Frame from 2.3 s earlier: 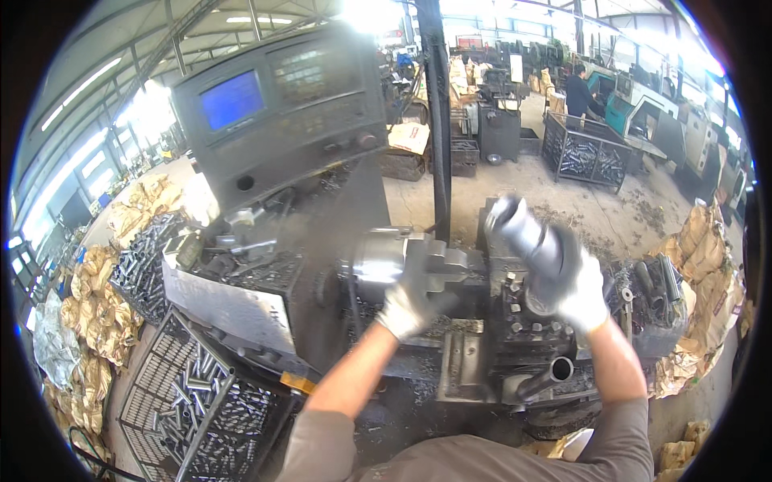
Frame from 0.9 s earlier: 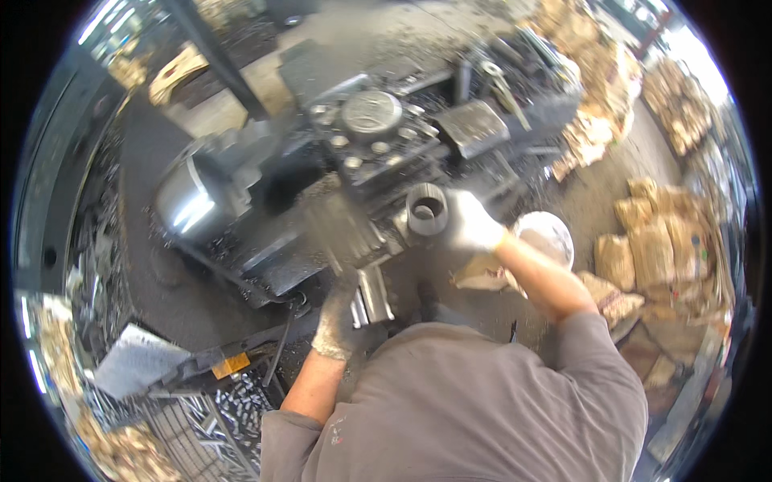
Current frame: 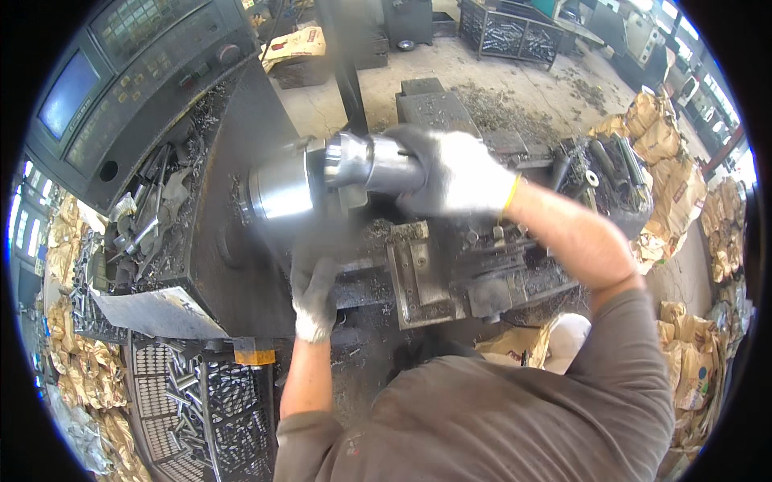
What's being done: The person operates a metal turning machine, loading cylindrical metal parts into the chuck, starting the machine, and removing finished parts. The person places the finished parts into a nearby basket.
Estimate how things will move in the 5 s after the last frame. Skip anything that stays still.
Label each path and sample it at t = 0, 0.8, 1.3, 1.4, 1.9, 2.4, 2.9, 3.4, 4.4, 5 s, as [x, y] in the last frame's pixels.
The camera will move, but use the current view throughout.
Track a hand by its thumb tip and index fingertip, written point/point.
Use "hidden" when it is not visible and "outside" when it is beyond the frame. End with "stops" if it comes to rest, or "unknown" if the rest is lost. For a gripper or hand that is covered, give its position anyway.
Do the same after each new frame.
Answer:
steel tube: [372, 163] [405, 167] [405, 164] [405, 164] [405, 164] hidden hidden hidden hidden hidden
steel tube: hidden hidden hidden hidden hidden hidden hidden hidden [182, 378] [178, 409]
left hand: [328, 261]/[323, 222] [247, 372]/[265, 369] [253, 364]/[233, 362] [249, 332]/[218, 327] [224, 98]/[190, 70] [373, 481]/[378, 475] [588, 479]/[595, 469] outside [220, 466]/[222, 465] [224, 461]/[222, 460]
right hand: [405, 200]/[388, 142] [430, 184]/[434, 171] [461, 196]/[448, 179] [475, 267]/[466, 249] [462, 344]/[459, 324] [373, 405]/[362, 398] outside outside [189, 378]/[187, 373] [186, 404]/[183, 399]

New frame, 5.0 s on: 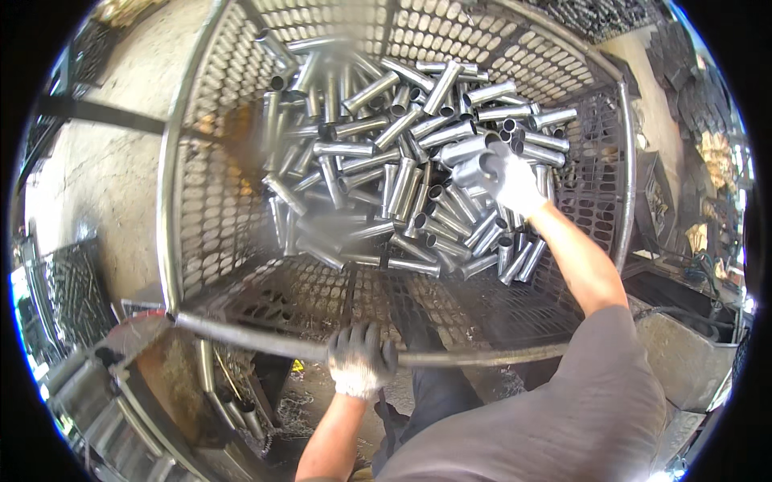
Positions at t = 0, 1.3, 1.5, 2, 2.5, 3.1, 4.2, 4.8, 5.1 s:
steel tube: [466, 149] outside outside stops
steel tube: [475, 170] outside outside outside stops
left hand: [386, 341]/[377, 319] outside outside outside outside outside outside outside outside
right hand: [479, 181]/[488, 171] outside outside outside outside outside outside outside outside

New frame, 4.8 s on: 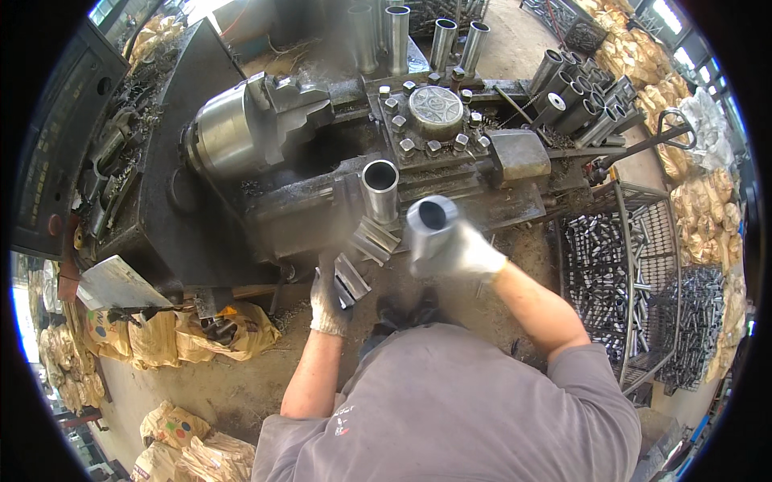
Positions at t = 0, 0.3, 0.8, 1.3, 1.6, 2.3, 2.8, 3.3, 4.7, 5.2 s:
steel tube: [380, 190] [379, 185] [286, 252] [274, 161] [352, 76] [331, 97] [347, 97] [347, 97] hidden hidden
steel tube: [429, 229] [461, 206] [460, 206] [460, 206] [460, 206] [460, 206] [460, 206] [460, 206] outside outside
split metal sleeve half: [347, 281] [321, 272] [275, 257] [311, 193] [367, 84] hidden hidden hidden hidden hidden
split metal sleeve half: [375, 241] [375, 241] [360, 232] [307, 147] [361, 64] hidden hidden hidden hidden hidden
left hand: [322, 252]/[341, 245] [385, 198]/[354, 169] [239, 240]/[276, 216] [345, 188]/[346, 176] [302, 230]/[301, 222] [216, 327]/[229, 331] [111, 244]/[90, 236] [183, 241]/[161, 222] [547, 438]/[546, 425] [587, 436]/[590, 425]
right hand: [417, 256]/[416, 236] [450, 234]/[457, 212] [362, 244]/[370, 235] [330, 210]/[309, 144] [390, 78]/[372, 64] [354, 118]/[353, 108] [523, 102]/[520, 91] [522, 198]/[522, 182] outside outside

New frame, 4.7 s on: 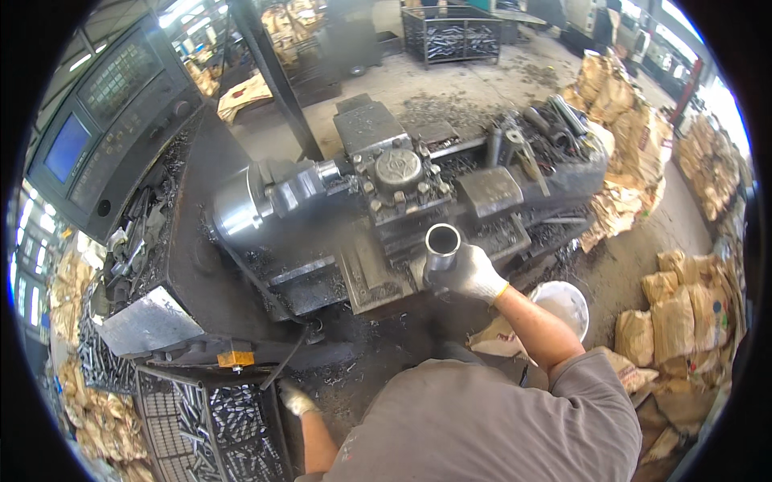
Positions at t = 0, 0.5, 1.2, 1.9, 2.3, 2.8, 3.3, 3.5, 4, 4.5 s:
steel tube: [326, 172] [326, 172] [326, 172] [320, 170] [401, 68] [304, 242] [399, 289] [526, 321] hidden hidden
steel tube: [440, 255] [432, 238] [432, 238] [432, 238] [432, 238] [432, 238] [432, 238] [432, 238] [421, 246] [310, 322]
split metal sleeve half: hidden hidden hidden hidden [417, 102] [337, 267] [352, 304] [337, 312] [347, 315] [312, 320]
split metal sleeve half: hidden hidden hidden hidden [423, 95] [342, 255] [356, 271] [361, 276] [361, 276] [354, 271]
left hand: [286, 377]/[289, 383] [236, 389]/[234, 392] [278, 311]/[263, 304] [256, 188]/[244, 171] [251, 186]/[242, 173] [355, 263]/[337, 232] [333, 280]/[347, 275] [315, 288]/[334, 285] [314, 289]/[355, 289] [286, 292]/[314, 287]
right hand: [433, 277]/[440, 256] [403, 170]/[401, 165] [382, 109]/[386, 107] [346, 194]/[348, 187] [406, 116]/[418, 89] [361, 299]/[367, 245] [427, 326]/[433, 313] [537, 349]/[541, 344] [421, 275]/[427, 247] [358, 281]/[367, 276]

